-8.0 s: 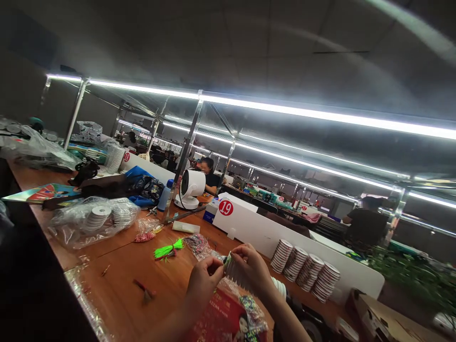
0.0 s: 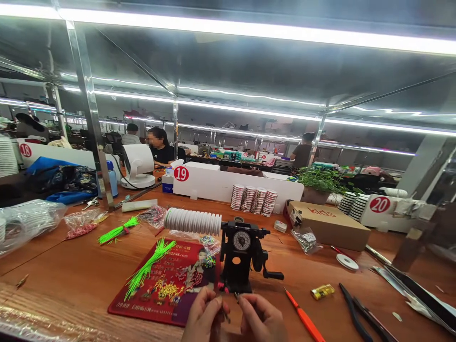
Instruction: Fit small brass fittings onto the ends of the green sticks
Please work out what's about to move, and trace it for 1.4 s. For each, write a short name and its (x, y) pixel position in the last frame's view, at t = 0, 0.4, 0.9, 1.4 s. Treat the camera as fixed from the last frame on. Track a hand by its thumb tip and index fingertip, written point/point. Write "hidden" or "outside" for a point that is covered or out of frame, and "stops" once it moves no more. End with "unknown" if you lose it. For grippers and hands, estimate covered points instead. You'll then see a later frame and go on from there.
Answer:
small pink-tipped piece: (221, 286) (226, 295) (219, 287) (222, 287)
left hand: (224, 294)/(221, 307) (229, 305)/(227, 316) (223, 298)/(220, 309) (224, 299)/(223, 308)
right hand: (237, 297)/(231, 307) (231, 302)/(222, 303) (234, 304)/(231, 317) (233, 312)/(233, 326)

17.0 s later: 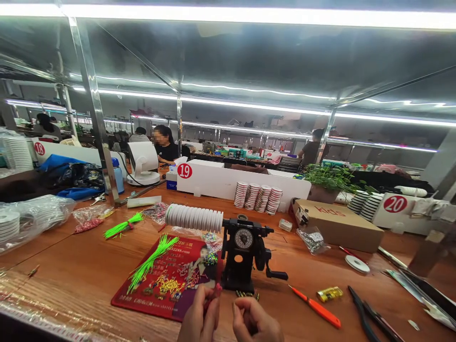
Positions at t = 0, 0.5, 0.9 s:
small pink-tipped piece: (218, 287) (219, 288) (223, 297)

